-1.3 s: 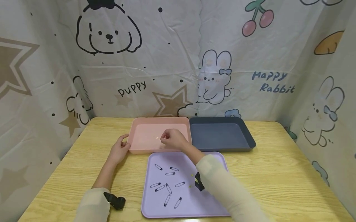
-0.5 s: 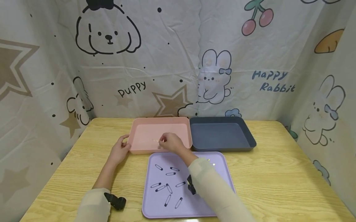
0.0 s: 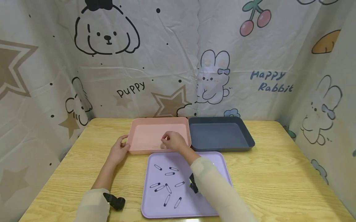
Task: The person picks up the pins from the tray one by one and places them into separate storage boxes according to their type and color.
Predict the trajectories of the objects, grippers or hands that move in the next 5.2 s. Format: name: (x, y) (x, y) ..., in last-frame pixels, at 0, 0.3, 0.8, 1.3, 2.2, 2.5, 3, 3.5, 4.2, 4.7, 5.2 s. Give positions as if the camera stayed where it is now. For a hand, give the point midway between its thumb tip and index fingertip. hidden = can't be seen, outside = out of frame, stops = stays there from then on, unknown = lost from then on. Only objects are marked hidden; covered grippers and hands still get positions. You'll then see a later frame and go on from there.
gold safety pin: (193, 185) (193, 185) (193, 185) (193, 185) (193, 185) (193, 185) (193, 185) (192, 185) (190, 176) (186, 161) (176, 149)
right hand: (163, 139) (166, 138) (171, 137) (177, 141) (192, 157) (195, 169) (198, 181) (196, 183) (195, 174) (190, 161) (180, 149)

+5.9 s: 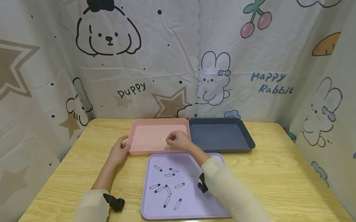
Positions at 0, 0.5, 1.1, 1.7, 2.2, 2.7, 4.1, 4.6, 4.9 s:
gold safety pin: (164, 140) (160, 139) (157, 146) stops
right hand: (168, 140) (163, 139) (165, 139) (168, 139) (172, 140) (178, 143) (210, 168) stops

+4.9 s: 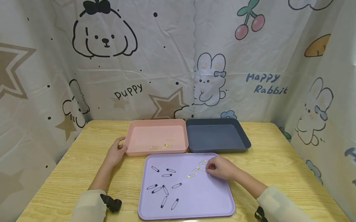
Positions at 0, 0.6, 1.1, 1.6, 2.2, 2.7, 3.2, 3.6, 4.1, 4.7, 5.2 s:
gold safety pin: (203, 171) (196, 163) (188, 153) (177, 144) (165, 137) (162, 139) (160, 141) (158, 143) (156, 146) stops
right hand: (206, 169) (200, 161) (192, 153) (181, 144) (170, 139) (166, 140) (164, 141) (162, 142) (162, 142) (167, 139) (171, 140)

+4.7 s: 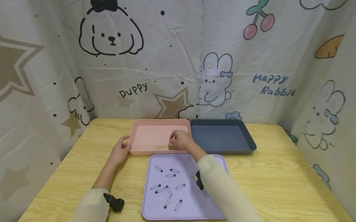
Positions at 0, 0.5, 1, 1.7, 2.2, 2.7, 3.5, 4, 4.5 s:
gold safety pin: (211, 166) (211, 166) (211, 166) (211, 166) (211, 166) (211, 166) (209, 164) (203, 154) (194, 144)
right hand: (171, 139) (175, 140) (183, 142) (196, 151) (209, 160) (213, 165) (212, 164) (206, 155) (197, 144)

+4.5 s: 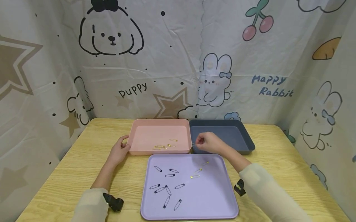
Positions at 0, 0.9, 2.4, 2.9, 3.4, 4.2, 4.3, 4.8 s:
gold safety pin: (194, 144) (178, 136) (164, 137) (161, 139) stops
right hand: (196, 144) (183, 137) (168, 139) (166, 138) (169, 135) (178, 138) (179, 138) (183, 141)

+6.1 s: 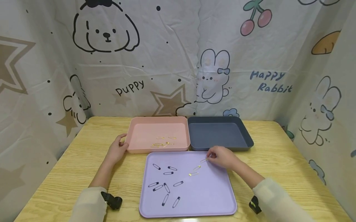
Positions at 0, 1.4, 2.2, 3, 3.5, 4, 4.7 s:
gold safety pin: (204, 160) (203, 148) (186, 129) (175, 127) (174, 129) (167, 139) (167, 139)
right hand: (206, 157) (208, 149) (190, 132) (180, 129) stops

